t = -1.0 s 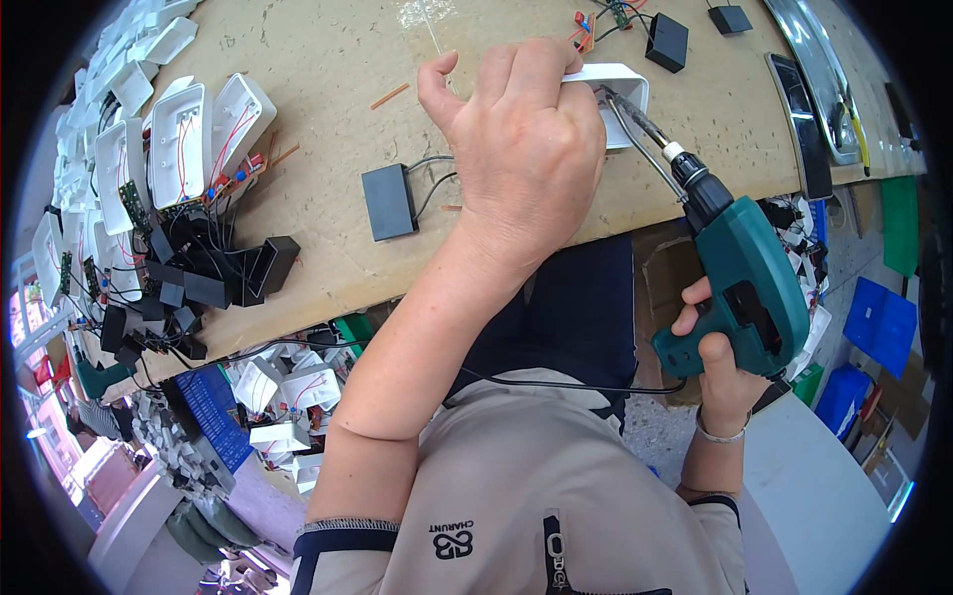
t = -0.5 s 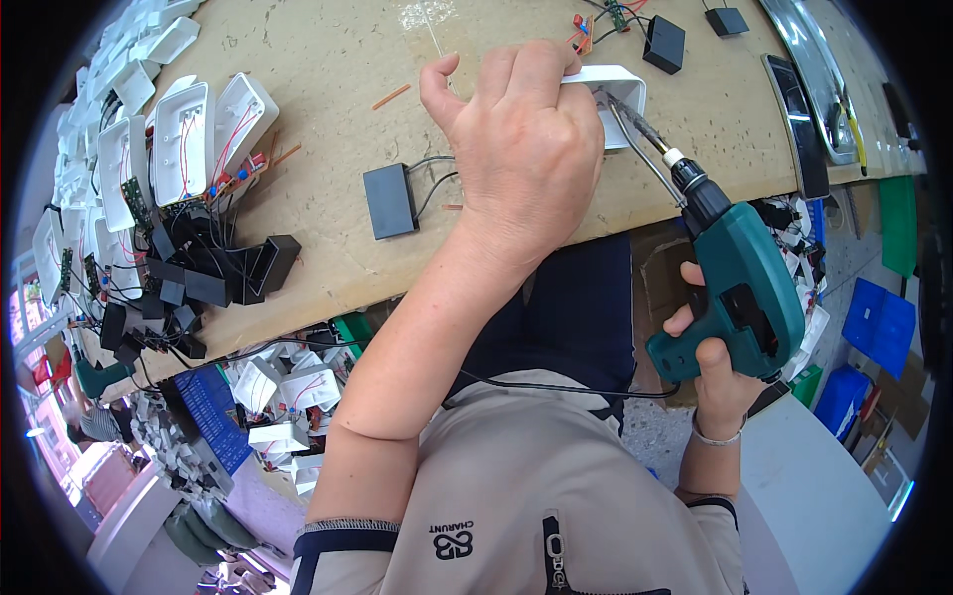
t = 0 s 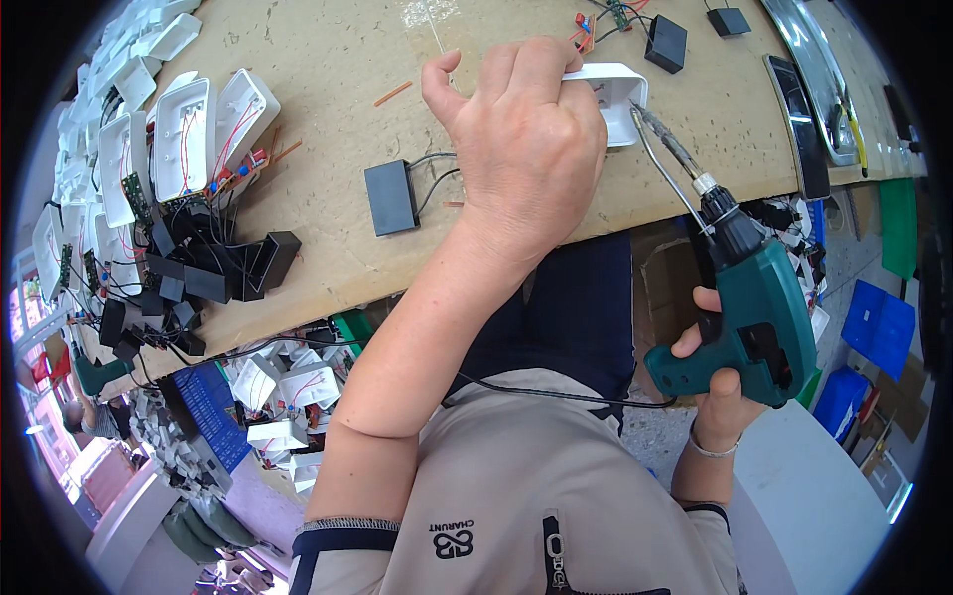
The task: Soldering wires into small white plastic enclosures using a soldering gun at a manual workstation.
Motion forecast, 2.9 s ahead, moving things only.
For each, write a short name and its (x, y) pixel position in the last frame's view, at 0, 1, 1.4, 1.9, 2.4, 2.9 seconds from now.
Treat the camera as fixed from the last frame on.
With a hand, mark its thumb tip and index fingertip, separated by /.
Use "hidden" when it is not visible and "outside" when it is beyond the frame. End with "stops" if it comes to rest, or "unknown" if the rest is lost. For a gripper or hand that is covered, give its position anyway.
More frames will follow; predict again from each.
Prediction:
teal soldering gun: (752, 308) (762, 313) (778, 311) (787, 293) (784, 295) (797, 274)
white plastic enclosure with wired black box: (605, 103) (598, 97) (599, 106) (84, 162) (94, 200) (53, 222)
left hand: (570, 100)/(570, 102) (567, 98)/(565, 100) (578, 142)/(583, 83) (115, 196)/(80, 158) (114, 178)/(77, 205) unknown
right hand: (724, 383)/(738, 275) (738, 389)/(750, 278) (757, 382)/(765, 287) (774, 372)/(773, 272) (772, 371)/(770, 264) (792, 346)/(772, 253)

